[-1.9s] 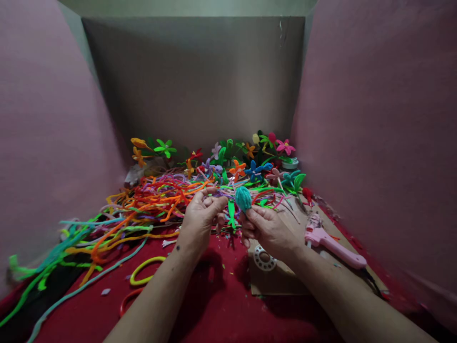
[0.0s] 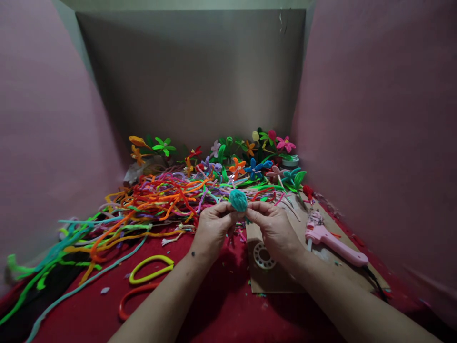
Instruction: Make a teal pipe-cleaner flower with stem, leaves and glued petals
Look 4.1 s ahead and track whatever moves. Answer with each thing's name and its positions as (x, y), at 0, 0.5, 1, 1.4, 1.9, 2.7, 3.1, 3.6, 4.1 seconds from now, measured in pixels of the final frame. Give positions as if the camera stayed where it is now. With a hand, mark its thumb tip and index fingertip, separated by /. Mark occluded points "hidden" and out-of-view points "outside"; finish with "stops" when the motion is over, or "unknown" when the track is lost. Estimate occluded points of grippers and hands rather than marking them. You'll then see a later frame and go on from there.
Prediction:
teal pipe-cleaner flower bud: (238, 201) (234, 208) (237, 203) (245, 197) (243, 201) (245, 202) (246, 206) (244, 211) (262, 185)
left hand: (245, 213)/(241, 218) (243, 220)/(241, 216) (246, 218)/(237, 218) (238, 206)/(233, 215) (243, 210)/(240, 213) (243, 212)/(241, 215) (240, 216)/(244, 216) (243, 218)/(241, 221) (228, 198)/(220, 214)
right hand: (245, 211)/(245, 210) (242, 218)/(239, 214) (242, 214)/(236, 212) (247, 209)/(243, 207) (242, 213)/(238, 208) (243, 216)/(237, 209) (244, 219)/(238, 220) (248, 221)/(240, 222) (257, 197)/(253, 195)

